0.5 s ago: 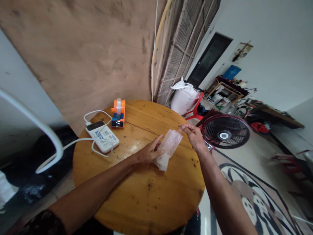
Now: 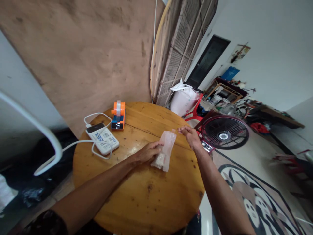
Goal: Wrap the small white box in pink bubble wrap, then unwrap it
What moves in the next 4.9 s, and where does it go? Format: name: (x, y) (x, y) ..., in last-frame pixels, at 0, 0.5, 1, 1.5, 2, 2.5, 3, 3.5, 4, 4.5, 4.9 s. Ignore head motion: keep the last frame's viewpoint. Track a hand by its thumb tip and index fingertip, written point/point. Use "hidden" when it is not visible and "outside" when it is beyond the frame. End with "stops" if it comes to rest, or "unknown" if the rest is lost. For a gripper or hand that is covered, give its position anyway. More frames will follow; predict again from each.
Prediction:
left hand: (162, 150)/(166, 146) (163, 156)/(168, 144) (163, 157)/(167, 140) (162, 154)/(163, 138) (161, 149)/(159, 144) (153, 145)/(153, 148) (148, 139)/(148, 141) (158, 144)/(159, 141) (154, 138)/(153, 134) (152, 137)/(153, 133) (157, 148)/(157, 147)
right hand: (181, 128)/(181, 132) (165, 142)/(168, 144) (167, 139)/(168, 142) (171, 137)/(170, 143) (180, 139)/(178, 143) (182, 142)/(181, 144) (186, 142)/(185, 147) (183, 141)/(181, 146) stops

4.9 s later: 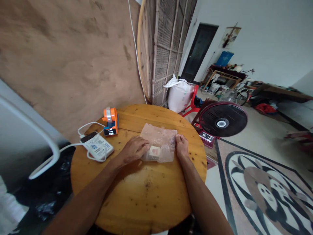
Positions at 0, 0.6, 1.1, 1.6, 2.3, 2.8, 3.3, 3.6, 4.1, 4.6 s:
pink bubble wrap sheet: (158, 144) (155, 150) (158, 150) (150, 152) (148, 152) (149, 153) (149, 153) (151, 153) (152, 150) (154, 151)
small white box: (155, 152) (155, 152) (155, 152) (154, 153) (155, 153) (190, 151) stops
left hand: (148, 147)/(150, 145) (150, 179)/(159, 180) (152, 157)/(154, 135) (156, 163)/(152, 135) (156, 165)/(155, 138) (151, 165)/(157, 141) (153, 167)/(159, 148) (155, 167)/(163, 154) (156, 167)/(158, 150) (154, 159)/(154, 150)
right hand: (177, 135)/(176, 139) (177, 135)/(175, 139) (177, 134)/(176, 137) (160, 149)/(158, 143) (158, 159)/(156, 149) (190, 154)/(191, 147) (160, 148)/(157, 141) (147, 144)/(150, 143) (164, 154)/(163, 146) (167, 153)/(165, 143)

